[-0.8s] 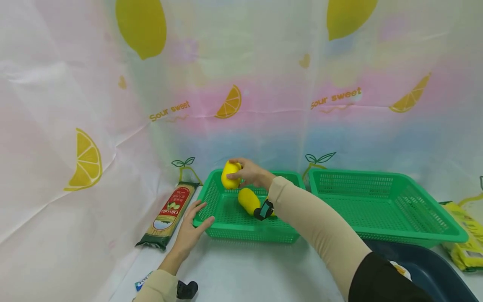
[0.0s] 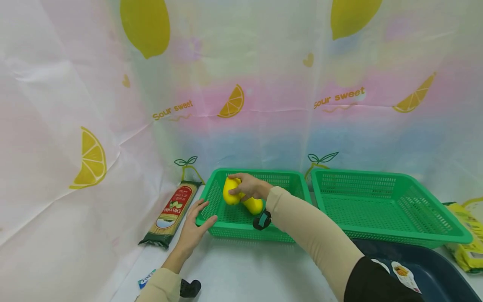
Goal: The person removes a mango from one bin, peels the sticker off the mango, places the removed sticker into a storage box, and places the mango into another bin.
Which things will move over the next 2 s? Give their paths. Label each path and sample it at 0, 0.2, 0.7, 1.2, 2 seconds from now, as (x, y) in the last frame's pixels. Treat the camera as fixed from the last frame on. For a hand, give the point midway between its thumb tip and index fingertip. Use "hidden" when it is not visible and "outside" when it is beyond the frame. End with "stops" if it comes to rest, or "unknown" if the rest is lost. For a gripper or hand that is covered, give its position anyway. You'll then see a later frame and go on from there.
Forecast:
yellow mango: (231, 191) (232, 193) (230, 202) (232, 200) (236, 201)
right hand: (224, 185) (223, 187) (222, 192) (224, 193) (245, 187)

